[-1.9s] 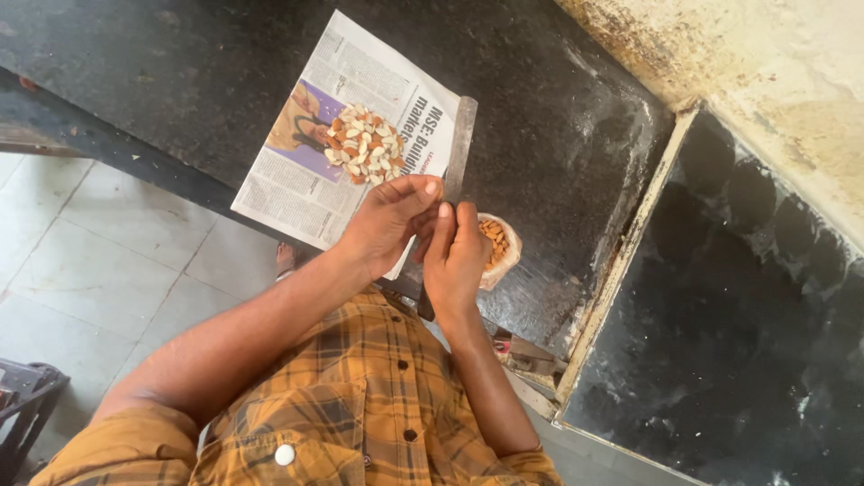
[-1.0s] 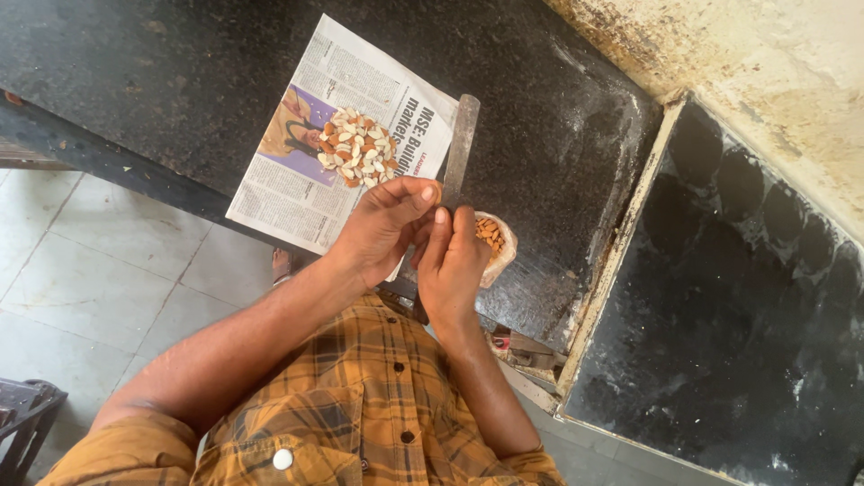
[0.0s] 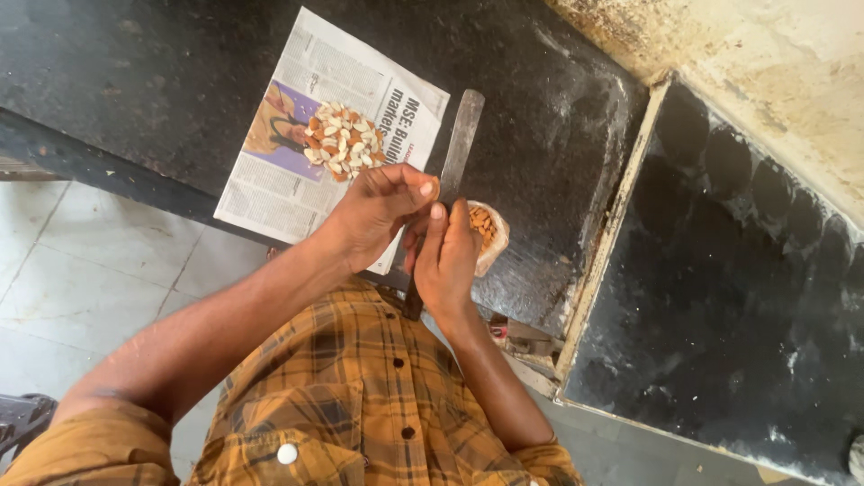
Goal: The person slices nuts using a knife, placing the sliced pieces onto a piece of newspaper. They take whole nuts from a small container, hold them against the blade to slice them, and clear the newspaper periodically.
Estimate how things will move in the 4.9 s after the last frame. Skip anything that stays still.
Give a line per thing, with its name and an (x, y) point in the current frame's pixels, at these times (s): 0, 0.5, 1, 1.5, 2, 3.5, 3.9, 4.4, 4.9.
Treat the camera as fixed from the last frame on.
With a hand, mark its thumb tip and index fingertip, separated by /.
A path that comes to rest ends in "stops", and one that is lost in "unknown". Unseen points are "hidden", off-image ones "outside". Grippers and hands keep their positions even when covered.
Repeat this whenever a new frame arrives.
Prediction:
long knife with black handle: (445, 200) (440, 207) (419, 189) (431, 188) (514, 270) (460, 219) (415, 198) (401, 180) (410, 177)
almond: (435, 188) (436, 193) (419, 179) hidden hidden hidden hidden hidden hidden
almond: hidden hidden hidden hidden hidden (440, 212) (383, 175) (389, 163) (398, 161)
left hand: (427, 186)/(430, 196) (431, 195)/(432, 200) (410, 183)/(413, 177) (360, 152)/(362, 135) (391, 168)/(399, 160) (435, 208)/(438, 219) (377, 178)/(382, 180) (381, 158)/(393, 163) (391, 159)/(399, 167)
right hand: (435, 206)/(423, 219) (429, 208)/(423, 223) (417, 188)/(405, 189) (403, 179)/(416, 182) (500, 255)/(504, 260) (440, 211)/(441, 212) (418, 193)/(402, 202) (395, 182)/(393, 194) (404, 179)/(403, 197)

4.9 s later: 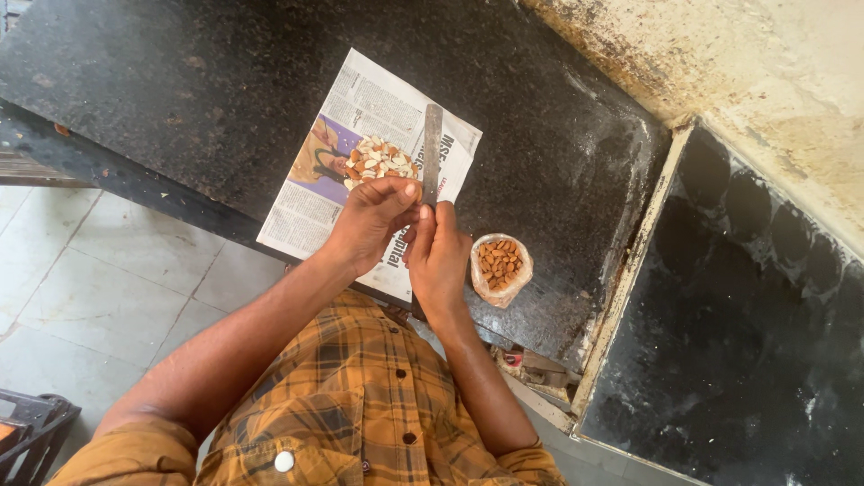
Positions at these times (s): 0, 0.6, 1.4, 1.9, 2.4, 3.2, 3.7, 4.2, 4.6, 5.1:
long knife with black handle: (428, 207) (427, 216) (431, 215) (430, 216) (405, 221) (395, 197) (456, 220) (508, 284) (564, 314) (576, 345)
almond: (417, 190) (418, 197) (429, 197) (429, 201) (401, 200) hidden hidden hidden hidden hidden
left hand: (411, 188)/(418, 196) (415, 197)/(416, 202) (425, 195)/(427, 203) (425, 197)/(427, 210) (404, 196)/(405, 202) (372, 178)/(383, 184) (333, 152)/(365, 152) (367, 218)/(375, 216) (481, 239)/(483, 233) (477, 256)/(493, 246)
right hand: (422, 208)/(420, 225) (419, 216)/(417, 234) (425, 209)/(417, 226) (426, 209)/(414, 222) (405, 208)/(393, 210) (382, 204)/(398, 196) (434, 219)/(450, 224) (494, 274)/(495, 279) (553, 303)/(553, 315) (564, 334)/(565, 341)

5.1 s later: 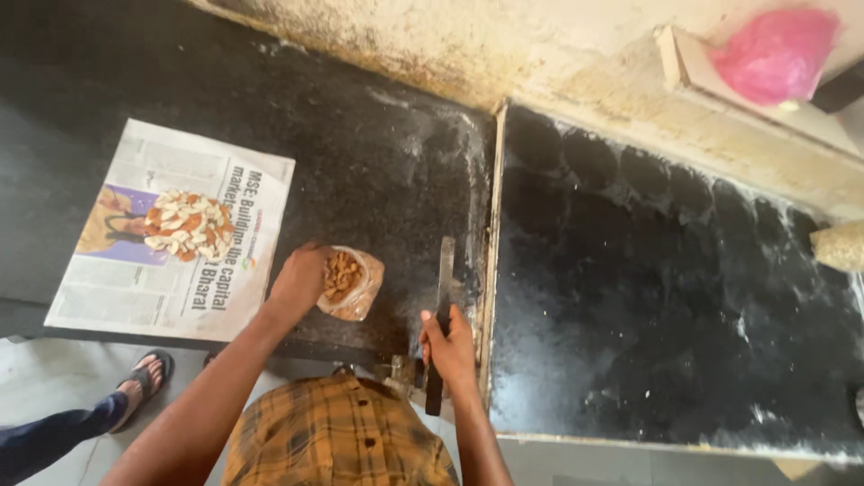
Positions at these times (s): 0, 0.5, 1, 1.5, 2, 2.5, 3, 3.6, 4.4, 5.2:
long knife with black handle: (441, 321) (448, 299) (349, 306) (249, 217) (219, 195) (214, 192) (210, 191) (222, 199) (230, 198) (230, 231)
almond: hidden (331, 284) (330, 291) (238, 200) (209, 184) (204, 180) (204, 180) (210, 189) (213, 189) (233, 213)
left hand: (318, 266)/(334, 252) (327, 291)/(327, 281) (322, 296)/(329, 283) (227, 204)/(243, 203) (198, 183)/(218, 186) (190, 181)/(209, 183) (189, 181)/(208, 183) (201, 192)/(209, 193) (203, 192)/(216, 196) (234, 213)/(235, 217)
right hand: (425, 313)/(431, 321) (439, 292)/(439, 288) (348, 300)/(338, 317) (240, 217)/(248, 238) (206, 195)/(214, 220) (202, 192)/(212, 218) (197, 192)/(211, 219) (208, 200)/(216, 220) (214, 199)/(224, 217) (219, 223)/(213, 227)

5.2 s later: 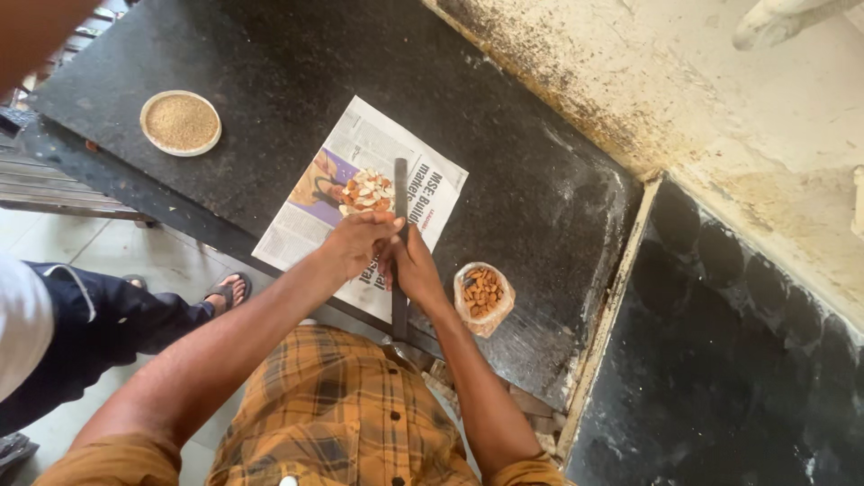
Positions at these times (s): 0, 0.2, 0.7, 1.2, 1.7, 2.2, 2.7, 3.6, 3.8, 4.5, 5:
long knife with black handle: (401, 243) (391, 245) (401, 233) (470, 299) (559, 377) (562, 383) (495, 294) (439, 241) (443, 242) (444, 240) (447, 249)
almond: hidden hidden hidden hidden hidden hidden (468, 262) (429, 228) (432, 230) (431, 233) (438, 238)
left hand: (398, 223)/(397, 225) (394, 225)/(391, 231) (368, 217)/(370, 211) (361, 203)/(365, 194) (479, 288)/(491, 282) (484, 288)/(489, 281) (463, 260)/(470, 263) (420, 227)/(433, 235) (422, 228)/(434, 235) (423, 230)/(431, 238) (432, 236)/(436, 247)
right hand: (396, 234)/(387, 234) (379, 238)/(378, 233) (383, 227)/(395, 223) (463, 281)/(466, 288) (564, 360)/(557, 362) (562, 366)/(557, 374) (498, 293)/(486, 301) (434, 244)/(434, 258) (435, 244)/(435, 257) (435, 243)/(433, 260) (440, 250)/(435, 266)

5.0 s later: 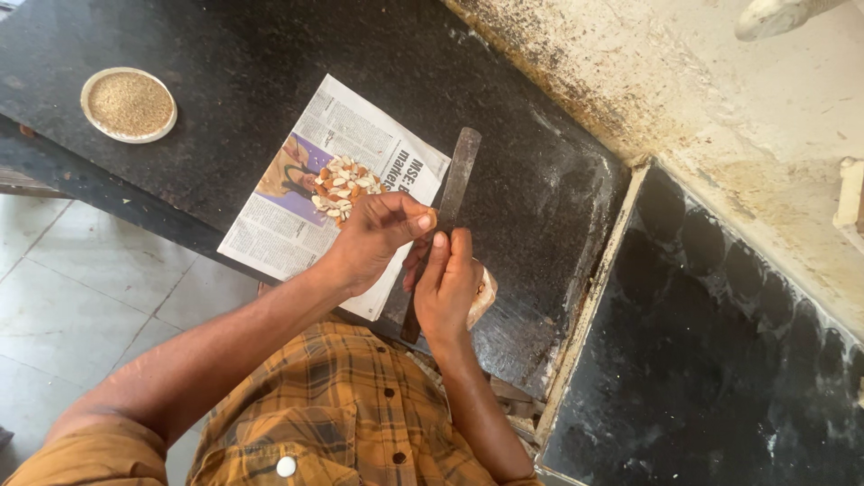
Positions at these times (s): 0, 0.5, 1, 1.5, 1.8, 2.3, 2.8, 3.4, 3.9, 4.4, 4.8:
long knife with black handle: (441, 231) (444, 233) (440, 230) (408, 218) (415, 225) (499, 309) (544, 362) (524, 328) (456, 263) (389, 239) (396, 231)
almond: (432, 219) (435, 221) (436, 219) (400, 204) hidden hidden hidden hidden hidden hidden hidden
almond: hidden hidden hidden hidden hidden hidden hidden hidden (427, 267) (378, 208) (386, 206)
left hand: (426, 217)/(429, 229) (432, 222)/(436, 229) (434, 215)/(437, 224) (397, 206)/(395, 204) (361, 203)/(360, 189) (419, 232)/(423, 226) (480, 277)/(486, 268) (491, 293)/(492, 288) (425, 268)/(425, 268) (367, 210)/(373, 211) (380, 206)/(388, 210)
right hand: (435, 232)/(428, 248) (439, 233)/(428, 248) (439, 228)/(425, 244) (410, 210)/(398, 221) (416, 213)/(404, 224) (510, 296)/(497, 305) (550, 349)/(540, 357) (516, 315)/(517, 323) (430, 257)/(444, 259) (388, 232)/(382, 247) (391, 228)/(390, 242)

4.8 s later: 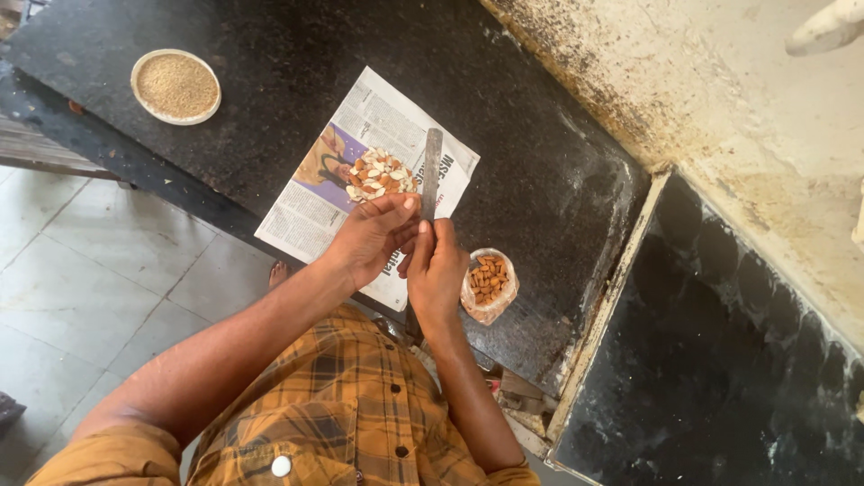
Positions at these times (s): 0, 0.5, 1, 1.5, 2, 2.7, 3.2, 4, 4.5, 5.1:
long knife with black handle: (425, 227) (441, 230) (451, 235) (453, 235) (428, 223) (423, 228) (439, 247) (541, 324) (565, 383) (555, 336)
almond: (416, 201) (431, 208) (445, 215) (453, 219) (423, 201) hidden hidden hidden hidden hidden
left hand: (409, 201)/(417, 205) (422, 207)/(428, 211) (439, 215)/(442, 221) (450, 218)/(452, 228) (421, 202)/(424, 201) (398, 200)/(404, 190) (362, 191)/(366, 190) (476, 267)/(486, 265) (498, 288)/(511, 281) (521, 291)/(526, 279)
right hand: (421, 223)/(418, 238) (435, 229)/(432, 244) (446, 232)/(436, 249) (449, 234)/(437, 248) (428, 214)/(417, 231) (414, 219)/(413, 226) (427, 236)/(427, 243) (547, 306)/(541, 315) (575, 365)/(567, 372) (562, 325)/(551, 331)

